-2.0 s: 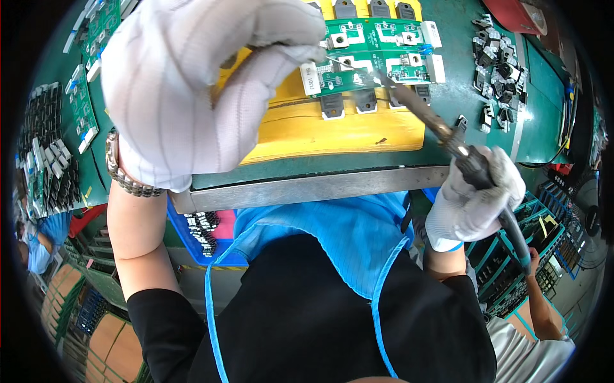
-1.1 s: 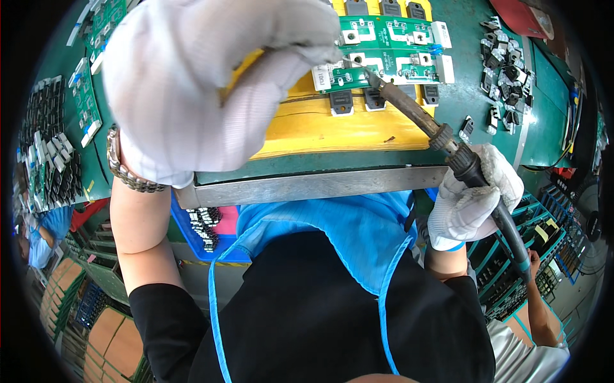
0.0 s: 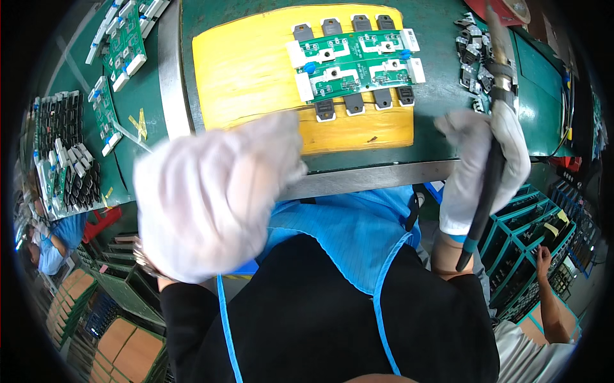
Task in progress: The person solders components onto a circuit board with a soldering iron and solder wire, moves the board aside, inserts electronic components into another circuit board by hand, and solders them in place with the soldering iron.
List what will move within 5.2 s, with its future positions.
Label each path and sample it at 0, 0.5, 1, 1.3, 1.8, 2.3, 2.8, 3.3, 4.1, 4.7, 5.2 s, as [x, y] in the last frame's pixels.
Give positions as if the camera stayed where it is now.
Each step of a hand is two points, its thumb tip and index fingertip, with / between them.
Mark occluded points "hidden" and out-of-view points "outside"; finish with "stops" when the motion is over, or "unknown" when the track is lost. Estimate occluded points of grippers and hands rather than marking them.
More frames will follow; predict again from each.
soldering iron: [500, 120] [463, 106] [481, 105] [483, 111] [454, 102] [450, 104] [470, 107] [442, 165] [566, 112] [410, 172] [492, 148]
solder wire: [134, 140] [331, 152] [329, 164] [319, 159] [338, 156] [342, 156] [338, 153] [341, 152] [326, 204] [276, 200] [225, 196]
left hand: [278, 154]/[272, 135] [306, 155]/[311, 145] [301, 170]/[312, 149] [302, 164]/[296, 152] [305, 162]/[317, 144] [317, 160]/[322, 147] [315, 158]/[318, 148] [313, 158]/[319, 146] [312, 206]/[308, 195] [343, 209]/[342, 200] [223, 190]/[192, 177]
right hand: [461, 124]/[481, 104] [431, 102]/[453, 77] [456, 109]/[477, 86] [474, 147]/[490, 100] [427, 117]/[446, 90] [419, 115]/[434, 90] [449, 131]/[462, 99] [456, 197]/[454, 163] [560, 124]/[575, 112] [380, 201]/[389, 192] [481, 189]/[475, 161]

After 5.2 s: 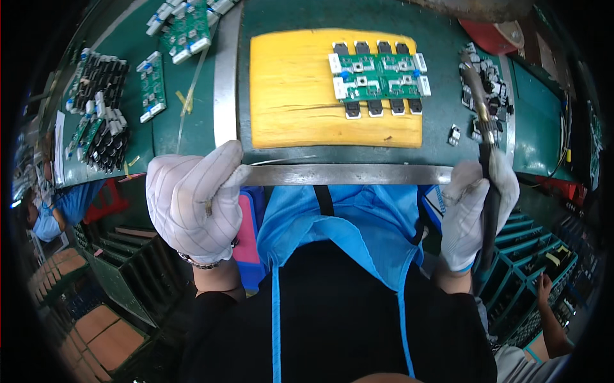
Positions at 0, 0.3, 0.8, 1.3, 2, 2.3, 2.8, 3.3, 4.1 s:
soldering iron: [487, 148] [460, 158] [445, 152] [448, 152] [447, 150] [446, 150] [447, 152] [441, 153] [439, 153]
solder wire: [264, 162] [328, 112] [330, 108] [332, 106] [350, 122] [358, 135] [358, 135] [360, 140] [335, 107]
left hand: [261, 159]/[242, 136] [310, 131]/[307, 109] [299, 138]/[307, 123] [305, 134]/[313, 119] [335, 141]/[333, 125] [342, 155]/[332, 138] [340, 152]/[333, 139] [340, 160]/[329, 147] [317, 132]/[327, 116]
right hand: [479, 180]/[474, 164] [498, 176]/[474, 140] [457, 159]/[458, 145] [467, 154]/[465, 139] [461, 155]/[457, 140] [460, 153]/[458, 139] [462, 155]/[463, 140] [448, 161]/[453, 146] [445, 164]/[452, 146]

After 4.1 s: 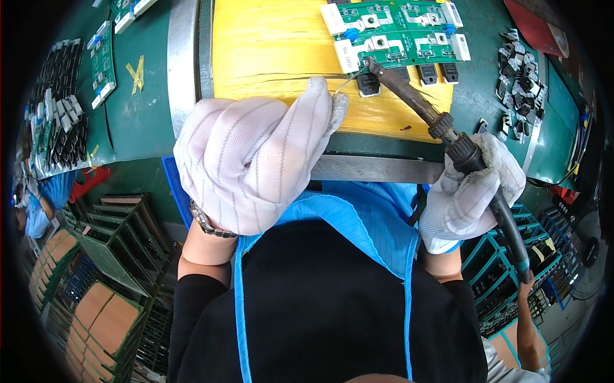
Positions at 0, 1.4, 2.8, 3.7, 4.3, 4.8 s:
soldering iron: [463, 153] [459, 149] [509, 151] [481, 81] [483, 132] [492, 99]
solder wire: [342, 86] [354, 78] outside outside outside [216, 50]
green circuit board with transistors: [397, 34] [397, 34] [397, 34] outside outside [304, 3]
yellow pad: [328, 57] [328, 57] [360, 54] [367, 37] [383, 55] [359, 36]
left hand: [308, 107]/[325, 91] [321, 120]/[354, 94] [333, 78]/outside [281, 41]/[236, 49] outside [242, 21]/[224, 4]
right hand: [471, 174]/[478, 146] [464, 174]/[474, 141] [441, 147]/[485, 134] [451, 91]/[466, 52] [417, 155]/[458, 126] [456, 97]/[478, 71]

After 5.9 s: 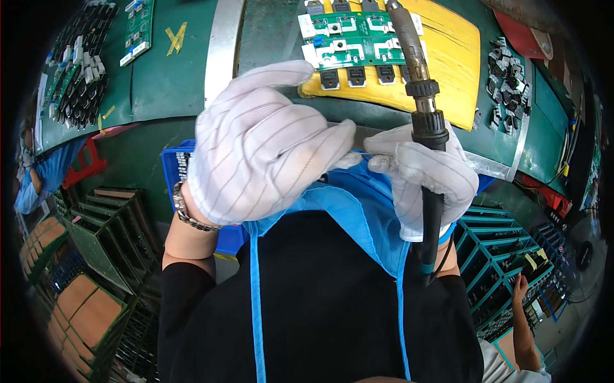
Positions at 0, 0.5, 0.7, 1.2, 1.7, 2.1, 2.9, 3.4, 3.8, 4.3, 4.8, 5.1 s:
soldering iron: [430, 131] [493, 105] [477, 90] [482, 99] [477, 97] [501, 122] [420, 126] [433, 134] [421, 129] [442, 135] [430, 129] [460, 140]
solder wire: [360, 153] [344, 135] [357, 133] [353, 137] [379, 141] [322, 109] [302, 91] [295, 106] [302, 87] [291, 84] [315, 73] [295, 80]
left hand: [335, 151]/[350, 132] [318, 136]/[318, 115] [333, 142]/[335, 115] [333, 145]/[334, 120] [341, 135]/[353, 123] [278, 134]/[277, 111] [297, 126]/[293, 107] [272, 134]/[283, 111] [278, 125]/[295, 99] [278, 114]/[283, 92] [294, 104]/[306, 83] [275, 109]/[287, 84]
right hand: [372, 161]/[383, 154] [433, 92]/[486, 76] [425, 79]/[466, 57] [422, 84]/[471, 63] [426, 85]/[465, 64] [526, 171]/[509, 104] [423, 145]/[446, 113] [440, 144]/[443, 118] [425, 149]/[430, 121] [449, 149]/[461, 128] [431, 142]/[441, 120] [484, 164]/[472, 136]

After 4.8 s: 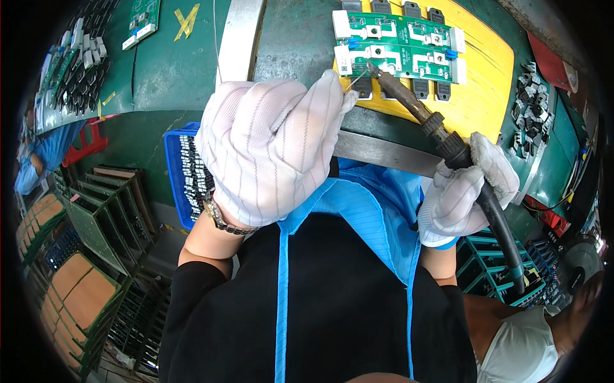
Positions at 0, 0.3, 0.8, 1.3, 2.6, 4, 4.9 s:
soldering iron: [454, 150] [482, 167] [461, 154] [463, 155] [466, 158] [467, 154] [477, 157]
solder wire: [352, 84] [335, 99] [365, 82] [390, 131] [376, 80] [378, 62] [399, 73]
left hand: [315, 106]/[334, 88] [296, 113]/[315, 90] [322, 102]/[353, 79] [342, 136]/[371, 121] [336, 96]/[362, 84] [311, 64]/[355, 33] [345, 70]/[376, 53]
right hand: [454, 165]/[466, 143] [503, 197]/[493, 162] [466, 169]/[484, 149] [468, 172]/[485, 154] [466, 172]/[488, 156] [474, 172]/[483, 155] [479, 172]/[496, 160]

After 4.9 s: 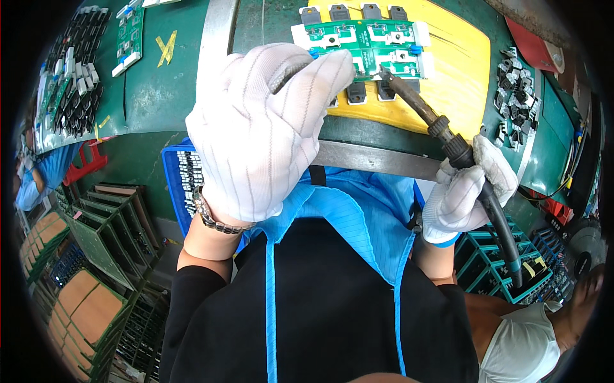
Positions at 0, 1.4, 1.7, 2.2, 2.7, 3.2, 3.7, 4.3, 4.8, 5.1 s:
soldering iron: [458, 151] [469, 157] [460, 150] [464, 153] [472, 161] [466, 151] [464, 150] [468, 155] [480, 174] [468, 166]
solder wire: [364, 77] [340, 68] [355, 72] [366, 74] [365, 65] [375, 70] [372, 51] [392, 65] [401, 66] [402, 74]
left hand: [312, 81]/[337, 60] [295, 73]/[318, 53] [313, 76]/[336, 54] [320, 78]/[342, 57] [320, 71]/[346, 51] [326, 68]/[351, 53] [327, 62]/[357, 46] [332, 62]/[373, 46] [341, 66]/[382, 48] [341, 62]/[378, 48]
right hand: [460, 167]/[480, 152] [483, 176]/[487, 156] [464, 166]/[479, 150] [470, 162]/[485, 156] [471, 171]/[484, 160] [469, 159]/[484, 156] [468, 156]/[483, 156] [470, 166]/[486, 159] [483, 193]/[496, 177] [469, 181]/[483, 164]

